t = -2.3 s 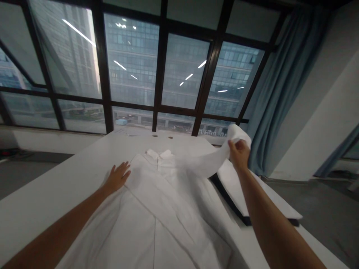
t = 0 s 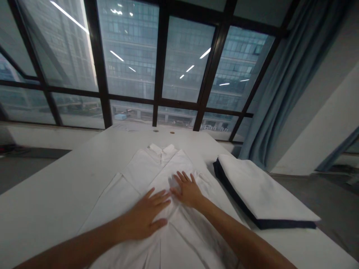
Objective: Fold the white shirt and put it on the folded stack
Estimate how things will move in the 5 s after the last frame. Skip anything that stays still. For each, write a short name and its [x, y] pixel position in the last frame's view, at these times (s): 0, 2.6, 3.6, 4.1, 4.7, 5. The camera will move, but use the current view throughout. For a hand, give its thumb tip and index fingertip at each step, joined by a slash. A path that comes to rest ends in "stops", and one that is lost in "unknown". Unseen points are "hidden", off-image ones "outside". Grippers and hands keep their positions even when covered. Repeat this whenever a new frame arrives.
white shirt: [161, 209] [164, 212] [166, 245] [165, 211] [164, 199] [164, 200]
left hand: [164, 213]/[172, 196] [155, 236]/[160, 212] [156, 255]/[163, 228] [154, 180]/[157, 175] [159, 160]/[158, 154] [159, 158]/[157, 152]

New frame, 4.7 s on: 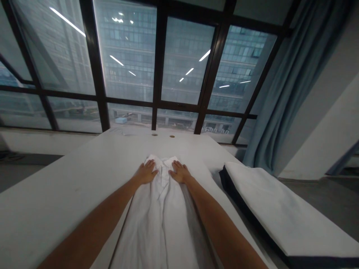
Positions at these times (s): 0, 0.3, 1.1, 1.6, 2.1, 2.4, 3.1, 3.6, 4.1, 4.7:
white shirt: [162, 217] [162, 217] [161, 217] [164, 223] [164, 232] [163, 234] outside [164, 212] [164, 218] [163, 220]
left hand: [157, 169]/[156, 162] [157, 166]/[155, 159] [154, 158]/[151, 152] [160, 188]/[158, 177] [160, 211]/[160, 193] [144, 236]/[151, 217] outside [140, 171]/[132, 190] [145, 195]/[138, 185] [150, 232]/[152, 209]
right hand: [170, 170]/[172, 162] [170, 166]/[174, 157] [173, 159]/[176, 154] [169, 186]/[173, 175] [170, 203]/[171, 188] [192, 217]/[188, 203] outside [189, 178]/[198, 194] [187, 192]/[191, 182] [182, 234]/[184, 207]

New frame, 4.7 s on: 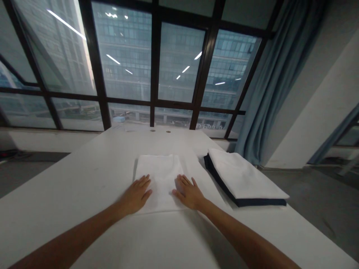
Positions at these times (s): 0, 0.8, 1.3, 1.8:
white shirt: [160, 185] [160, 186] [176, 181] [245, 176]
left hand: [152, 191]/[153, 180] [152, 176]/[151, 168] [155, 188]/[156, 178] [156, 192]/[158, 185]
right hand: [172, 190]/[175, 177] [177, 170]/[184, 171] [188, 158]/[189, 154] [251, 147]/[256, 149]

